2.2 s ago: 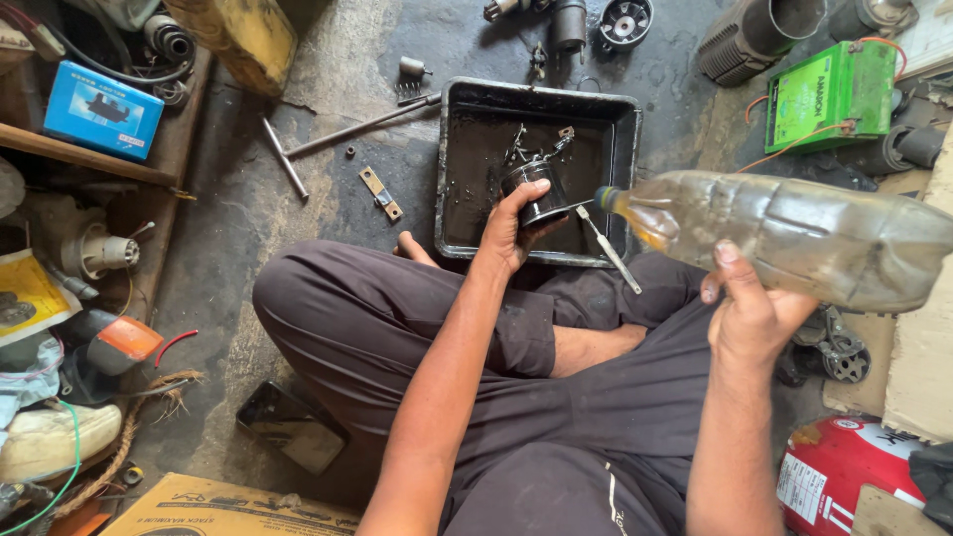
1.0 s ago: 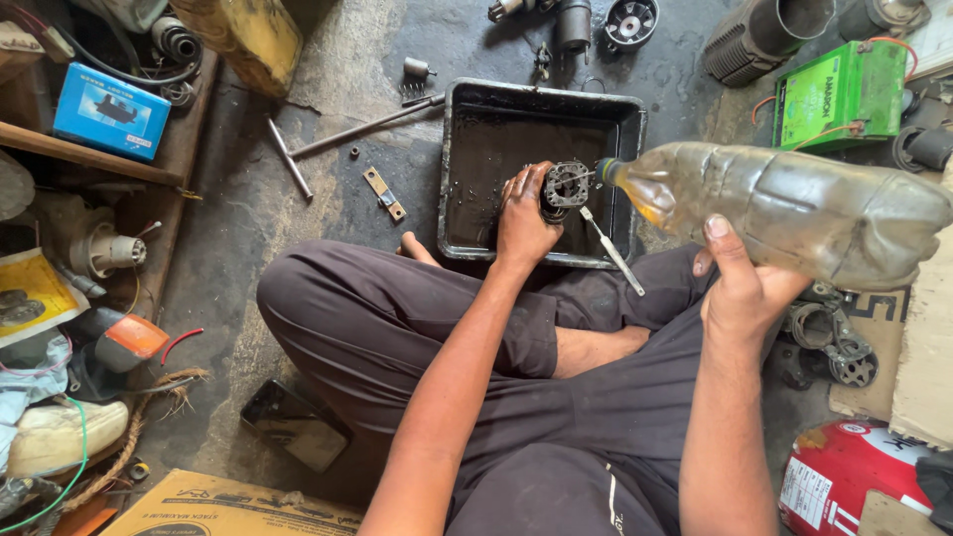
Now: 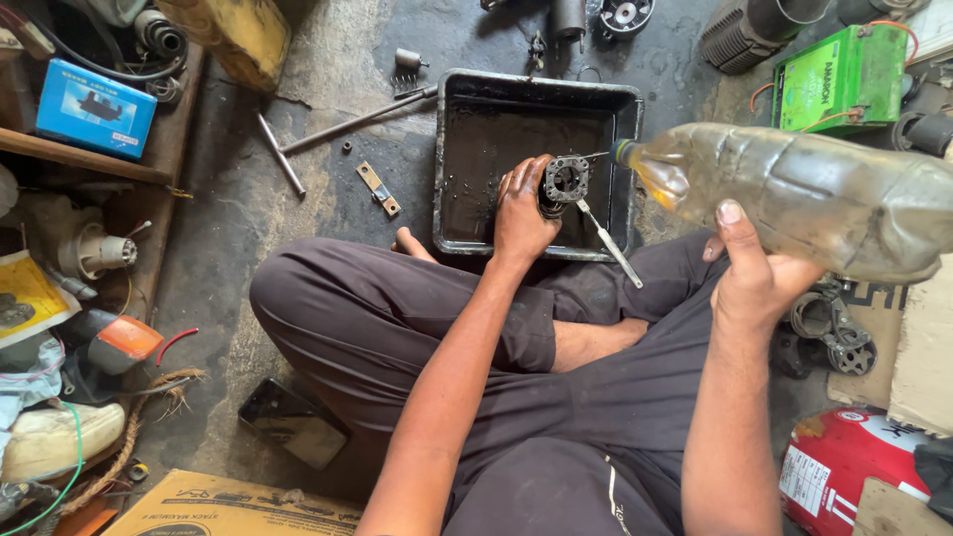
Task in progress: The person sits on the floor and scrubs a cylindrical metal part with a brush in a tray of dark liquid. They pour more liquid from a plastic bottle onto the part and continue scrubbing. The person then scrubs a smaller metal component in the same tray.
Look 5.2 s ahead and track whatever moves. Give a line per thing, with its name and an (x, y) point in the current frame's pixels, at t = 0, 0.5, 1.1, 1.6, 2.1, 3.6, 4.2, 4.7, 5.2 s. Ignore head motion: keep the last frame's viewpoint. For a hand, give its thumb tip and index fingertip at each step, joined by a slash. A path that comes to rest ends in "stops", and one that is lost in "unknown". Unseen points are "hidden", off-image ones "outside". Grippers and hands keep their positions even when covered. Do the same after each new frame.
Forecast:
cylindrical metal motor housing: (563, 186) (562, 187) (557, 183) (548, 183) (549, 184) (535, 188) (533, 185) (533, 183) (540, 183)
clear plastic bottle with blue cap: (789, 195) (780, 201) (777, 223) (805, 223) (803, 218) (772, 229) (768, 240) (743, 242) (735, 246)
left hand: (554, 216)/(547, 159) (553, 216)/(549, 160) (560, 211)/(541, 155) (567, 218)/(539, 156) (568, 220)/(543, 157) (533, 166)/(541, 168) (508, 160)/(533, 165) stops
right hand: (728, 212)/(813, 184) (709, 217)/(781, 187) (706, 236)/(769, 206) (745, 232)/(832, 212) (744, 228)/(837, 208) (704, 240)/(783, 205) (694, 253)/(747, 223) (667, 254)/(704, 233) (667, 264)/(717, 233)

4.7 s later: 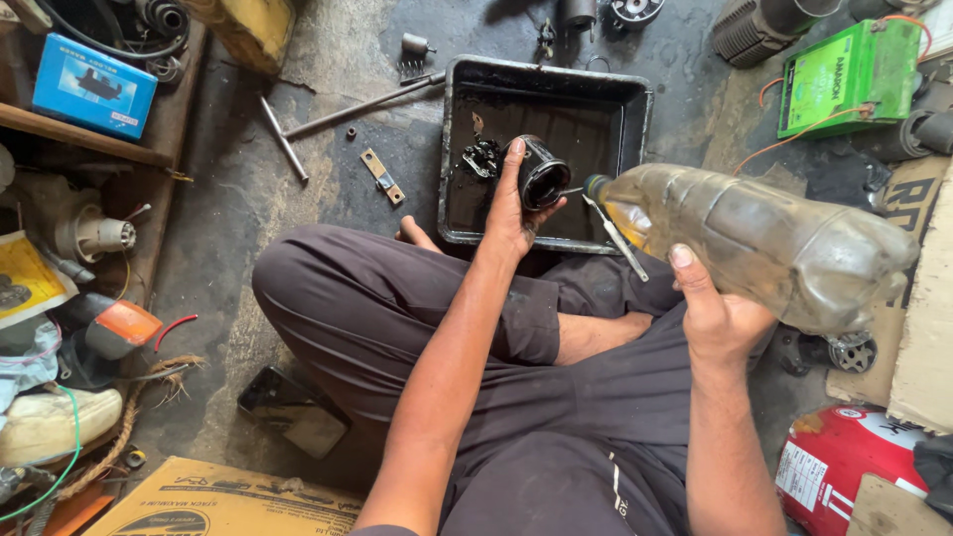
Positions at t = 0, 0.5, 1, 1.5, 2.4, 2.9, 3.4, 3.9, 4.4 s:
clear plastic bottle with blue cap: (756, 240) (748, 244) (764, 259) (759, 273) (748, 287) (754, 285) (745, 282) (738, 295) (748, 300)
left hand: (513, 146)/(539, 155) (521, 147)/(551, 156) (506, 138)/(551, 152) (511, 145)/(549, 153) (496, 150)/(551, 154) (505, 145)/(549, 157) (496, 142)/(538, 154) (501, 151)/(536, 156) (531, 153)/(548, 158)
right hand: (677, 250)/(716, 230) (678, 261)/(730, 230) (691, 275)/(755, 240) (684, 284)/(764, 248) (681, 300)/(762, 260) (683, 303)/(764, 262) (672, 296)/(768, 257) (666, 306)/(769, 267) (670, 309)/(742, 270)

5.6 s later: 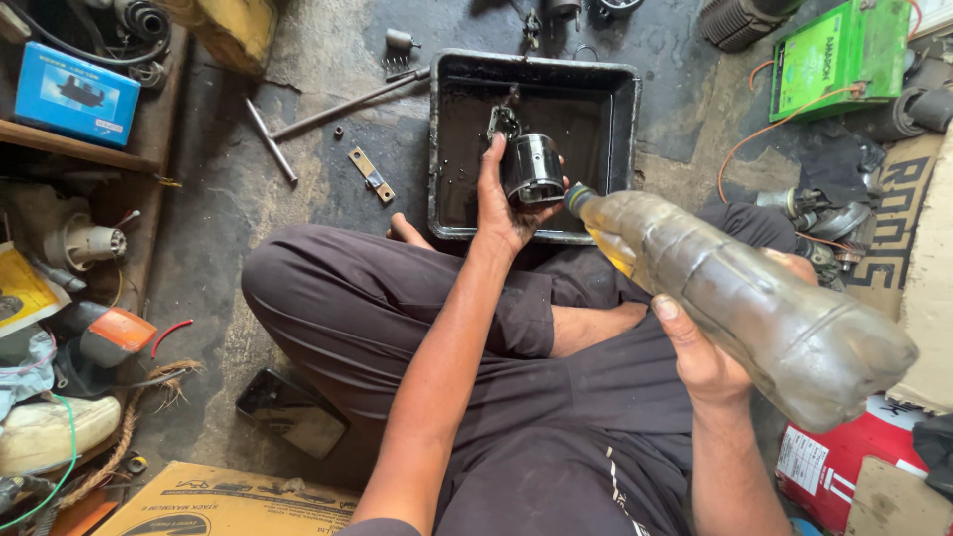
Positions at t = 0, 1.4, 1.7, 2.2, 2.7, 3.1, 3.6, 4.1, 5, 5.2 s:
cylindrical metal motor housing: (535, 170) (539, 167) (542, 168) (557, 172) (556, 170) (564, 172) (575, 179) stops
clear plastic bottle with blue cap: (740, 293) (733, 300) (766, 270) (768, 262) (809, 247) (803, 245) (797, 227) (816, 227) (815, 216) (812, 226)
left hand: (493, 135)/(542, 145) (516, 146)/(545, 151) (527, 142)/(542, 145) (552, 153)/(567, 166) (571, 170)/(573, 171) (589, 207)/(558, 142) (586, 209)/(566, 143) stops
right hand: (655, 302)/(742, 258) (653, 309)/(739, 267) (687, 284)/(783, 241) (698, 266)/(792, 226) (733, 257)/(812, 223) (730, 257)/(817, 218) (724, 243)/(814, 206) (752, 241)/(856, 210) (751, 232)/(855, 200) (750, 240)/(852, 207)

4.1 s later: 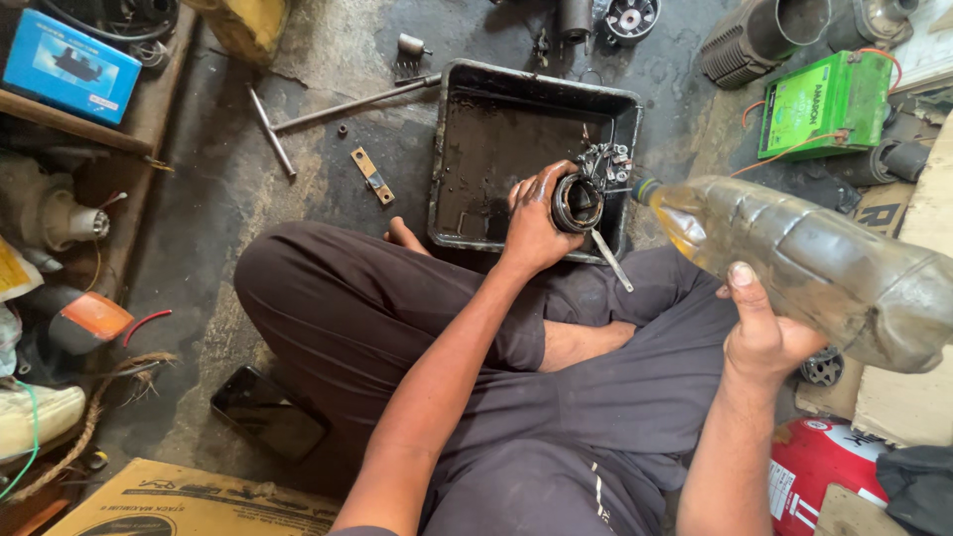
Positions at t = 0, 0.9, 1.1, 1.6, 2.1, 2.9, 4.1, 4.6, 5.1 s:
clear plastic bottle with blue cap: (800, 264) (799, 253) (797, 262) (784, 288) (785, 246) (806, 236) (817, 223) (833, 229) (829, 254)
right hand: (741, 272)/(836, 250) (741, 264)/(835, 241) (739, 272)/(833, 247) (711, 296)/(796, 269) (712, 256)/(800, 225) (754, 243)/(867, 221) (756, 230)/(856, 208) (775, 234)/(876, 222) (774, 257)/(880, 242)

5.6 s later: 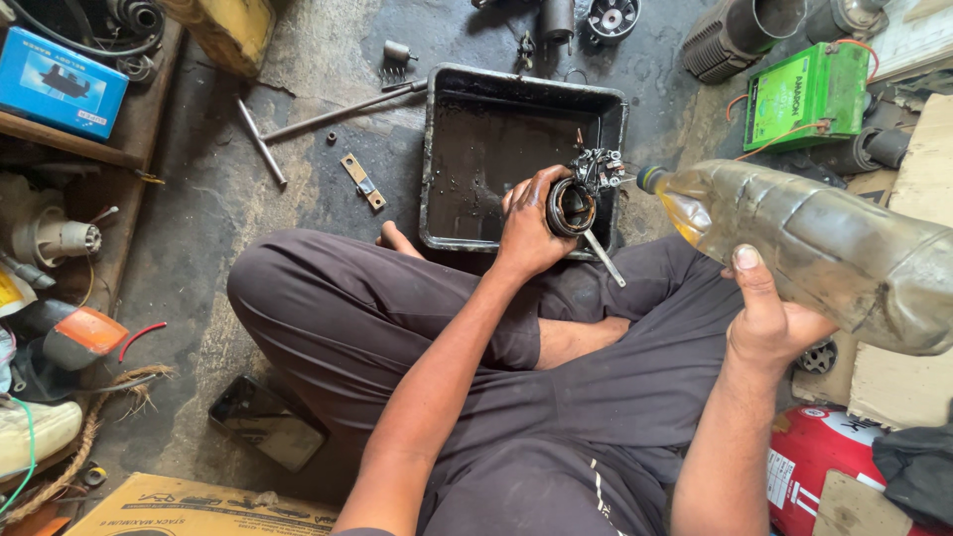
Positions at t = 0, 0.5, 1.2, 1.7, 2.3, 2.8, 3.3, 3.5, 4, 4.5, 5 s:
cylindrical metal motor housing: (570, 207) (572, 210) (568, 203) (545, 171) (409, 25) outside stops
clear plastic bottle with blue cap: (807, 247) (808, 213) (817, 225) (756, 204) (756, 202) (714, 173) (726, 145) (733, 133) (698, 134) stops
white toothbrush: (602, 255) (602, 255) (602, 255) (602, 255) (602, 255) (602, 255) (602, 255) (602, 255) (602, 255) (588, 257) (582, 220)
small forked metal lever: (524, 52) (524, 52) (524, 52) (524, 52) (524, 52) (524, 52) (568, 13) outside (504, 211) (489, 180) (494, 175)
left hand: (577, 235)/(566, 175) (579, 236)/(568, 175) (577, 230)/(564, 169) (577, 197)/(535, 129) (468, 35)/outside (509, 47)/(476, 12) (545, 23)/(538, 20) (576, 25)/outside (501, 211)/(489, 190) (487, 188)/(482, 166) (491, 185)/(483, 171)
right hand: (746, 256)/(853, 233) (740, 226)/(838, 197) (767, 234)/(881, 214) (785, 217)/(758, 198) (794, 212)/(752, 185) (745, 177)/(705, 165) (745, 156)/(688, 140) (752, 148)/(697, 130) (737, 174)/(672, 173) (593, 276)/(607, 260) (595, 238)/(602, 233)

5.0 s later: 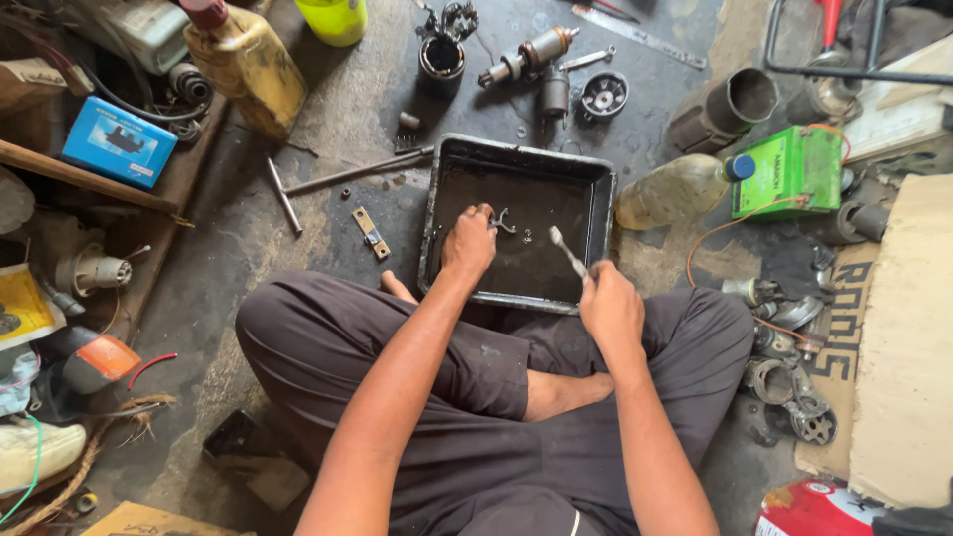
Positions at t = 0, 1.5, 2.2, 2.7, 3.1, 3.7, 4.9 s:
white toothbrush: (575, 262) (521, 227) (524, 226) (557, 248) (527, 241) (525, 238) (537, 229)
left hand: (496, 230)/(489, 218) (501, 233)/(495, 223) (495, 234)/(498, 222) (516, 233)/(510, 208) (512, 236)/(505, 184) (509, 235)/(506, 187) (512, 233)/(509, 218)
right hand: (587, 278)/(594, 275) (529, 243)/(528, 241) (530, 239)/(532, 239) (561, 258)/(561, 247) (535, 257)/(533, 249) (533, 255)/(534, 246) (548, 251)/(543, 236)

